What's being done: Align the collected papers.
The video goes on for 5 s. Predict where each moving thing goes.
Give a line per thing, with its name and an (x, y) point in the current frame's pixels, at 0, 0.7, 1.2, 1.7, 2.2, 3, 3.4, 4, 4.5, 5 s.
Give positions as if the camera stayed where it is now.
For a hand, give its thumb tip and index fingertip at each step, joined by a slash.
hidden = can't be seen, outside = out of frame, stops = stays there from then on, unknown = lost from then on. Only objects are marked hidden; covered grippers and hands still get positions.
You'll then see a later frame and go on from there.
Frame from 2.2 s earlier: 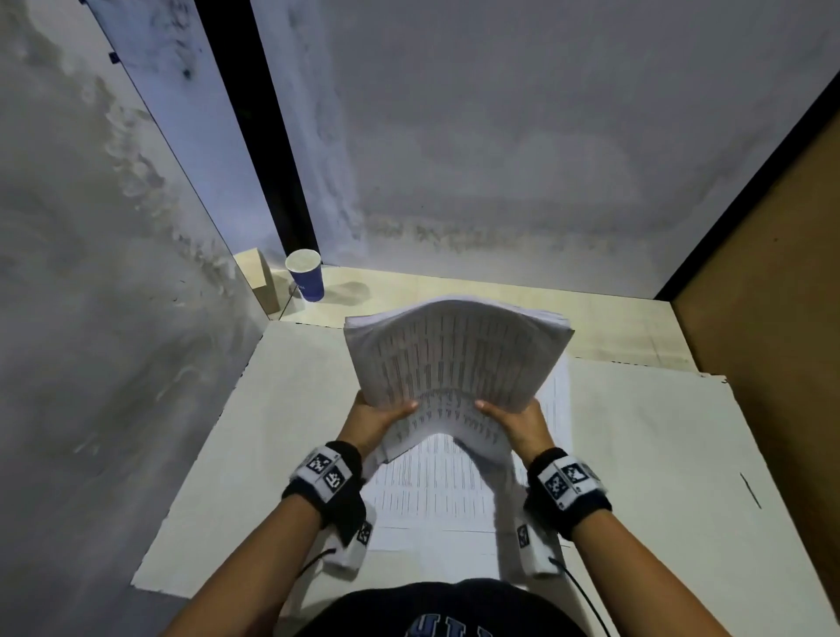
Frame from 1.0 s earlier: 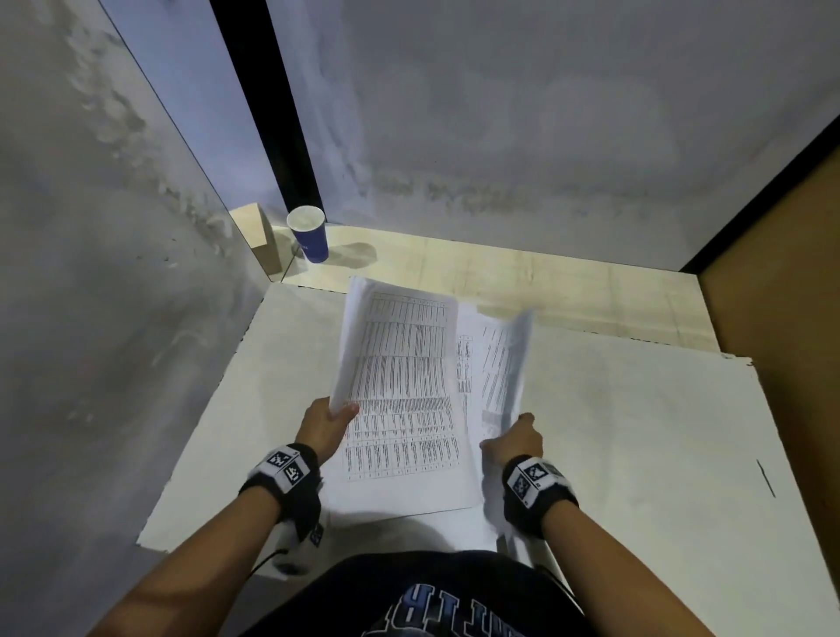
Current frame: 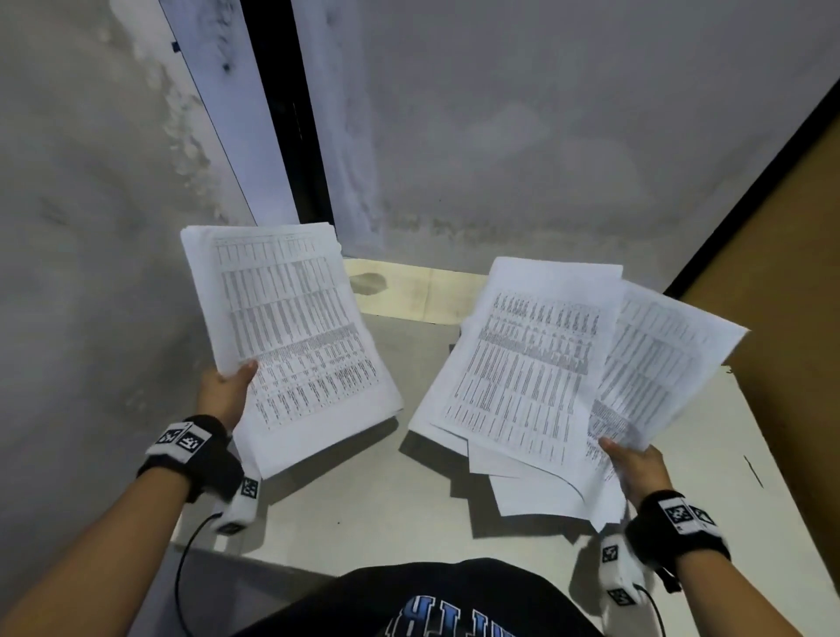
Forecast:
stack of printed papers: (291, 341) (457, 375) (502, 272) (498, 336) (485, 338) (489, 334) (488, 335) (495, 324) (490, 335) (476, 334)
loose printed sheets: (558, 381) (491, 358) hidden hidden hidden hidden hidden hidden hidden hidden
left hand: (254, 361)/(251, 359) (418, 377)/(402, 393) (435, 316)/(425, 309) (430, 342)/(433, 336) (432, 350)/(429, 343) (445, 312)/(419, 279) (434, 314)/(432, 306) (444, 271)/(426, 247) (411, 269)/(407, 267) (416, 317)/(411, 300)
right hand: (592, 424)/(610, 424) (550, 385)/(541, 372) (559, 350)/(559, 342) (587, 323)/(568, 334) (527, 326)/(543, 303) (543, 315)/(560, 302) (539, 328)/(549, 325) (549, 278)/(572, 259) (586, 281)/(578, 278) (521, 338)/(528, 338)

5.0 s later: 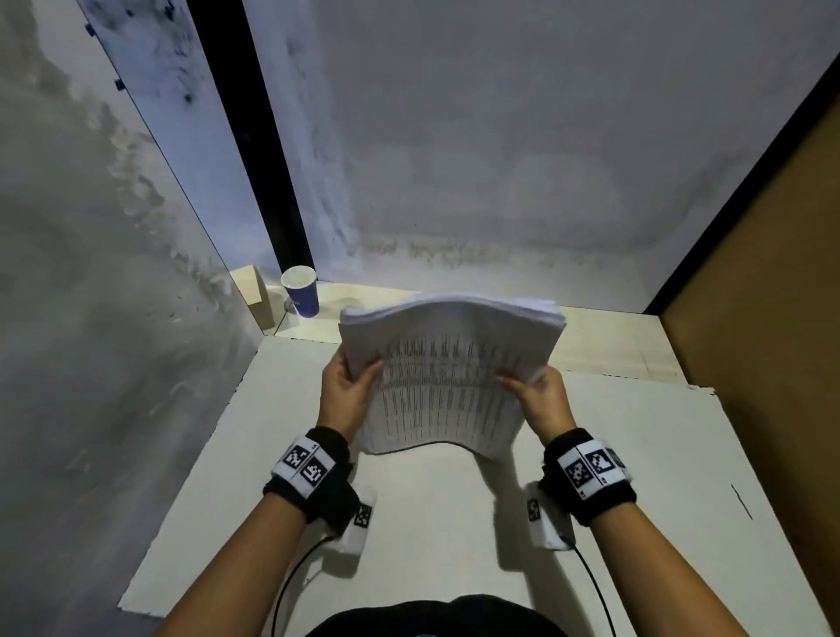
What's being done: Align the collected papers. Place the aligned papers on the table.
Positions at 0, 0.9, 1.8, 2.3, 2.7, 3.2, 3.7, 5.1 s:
stack of printed papers: (446, 374) (450, 381) (439, 391) (469, 363) (470, 391) (467, 416) (461, 417) (464, 411)
left hand: (381, 360)/(375, 343) (381, 364)/(369, 340) (380, 363)/(360, 336) (365, 403)/(369, 390) (375, 360)/(372, 345) (379, 413)/(375, 408) (366, 394)/(344, 354) (464, 421)/(477, 352)
right hand: (494, 377)/(502, 374) (496, 375)/(508, 359) (420, 371)/(432, 305) (543, 291)/(545, 289) (578, 365)/(578, 356) (541, 423)/(550, 405) (541, 420)/(547, 401) (537, 415)/(545, 395)

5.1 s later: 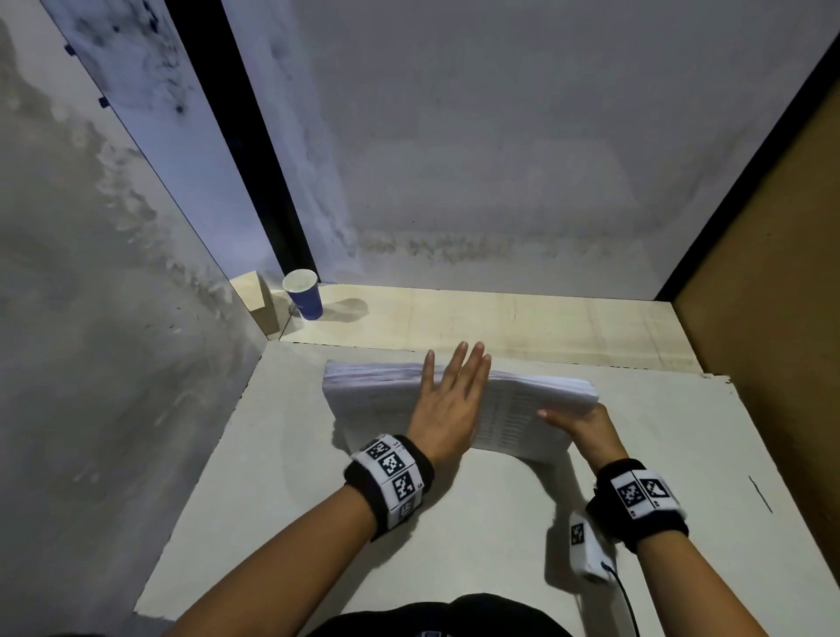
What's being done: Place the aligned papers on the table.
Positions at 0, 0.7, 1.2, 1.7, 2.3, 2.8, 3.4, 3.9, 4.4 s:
left hand: (462, 421)/(472, 351) (488, 421)/(493, 357) (427, 421)/(422, 358) (399, 419)/(385, 356) (422, 415)/(418, 350) (429, 401)/(407, 332) (404, 378)/(415, 345) (381, 372)/(389, 368) (473, 388)/(481, 380)
right hand: (537, 413)/(545, 392) (536, 419)/(546, 395) (538, 421)/(545, 396) (538, 422)/(545, 396) (541, 420)/(545, 399) (541, 419)/(546, 397) (538, 416)/(543, 399) (556, 421)/(559, 405) (551, 419)/(556, 407)

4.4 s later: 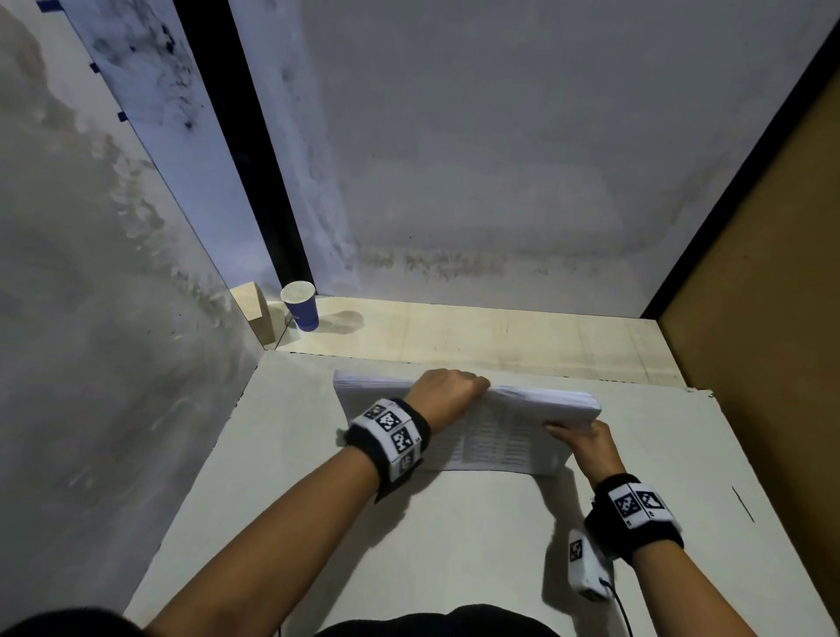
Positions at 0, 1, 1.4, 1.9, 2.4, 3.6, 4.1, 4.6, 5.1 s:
stack of printed papers: (469, 423) (457, 406) (472, 355) (466, 393) (460, 389) (459, 392) (460, 396) (458, 397) (446, 404)
left hand: (468, 395)/(477, 388) (475, 375)/(481, 348) (398, 333)/(408, 312) (403, 381)/(393, 363) (396, 350)/(380, 337) (413, 383)/(411, 358) (409, 400)/(405, 379) (415, 413)/(410, 393) (402, 427)/(397, 403)
right hand: (543, 428)/(548, 416) (539, 391)/(539, 382) (563, 346)/(574, 333) (505, 400)/(514, 394) (511, 361)/(516, 347) (497, 398)/(502, 372) (487, 408)/(502, 377) (486, 421)/(497, 391) (481, 414)/(486, 402)

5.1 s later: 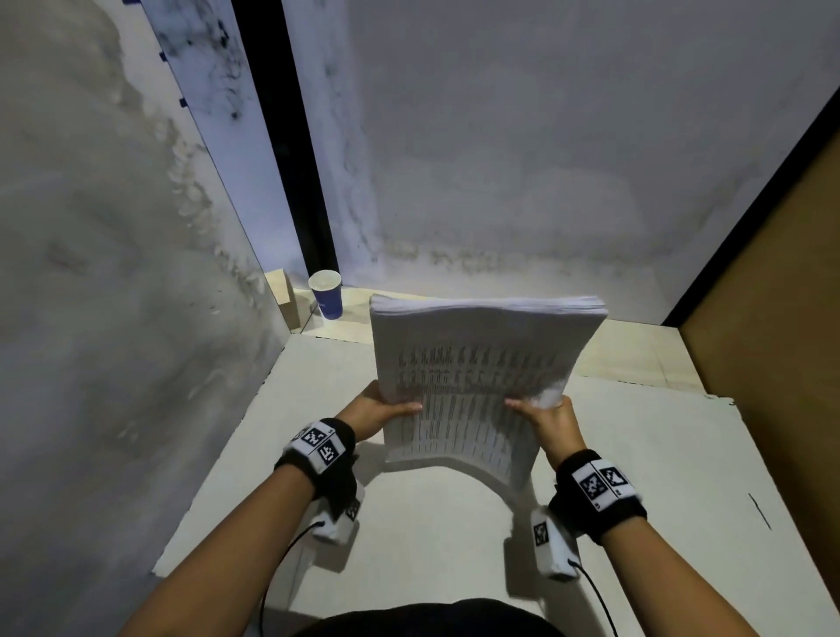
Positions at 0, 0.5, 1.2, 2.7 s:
stack of printed papers: (470, 386) (411, 376) (362, 425) (352, 432)
left hand: (427, 405)/(423, 382) (359, 405)/(365, 407) (311, 432)/(309, 425) (302, 438)/(295, 431)
right hand: (504, 399)/(508, 388) (443, 395)/(448, 395) (404, 433)/(409, 431) (390, 445)/(408, 434)

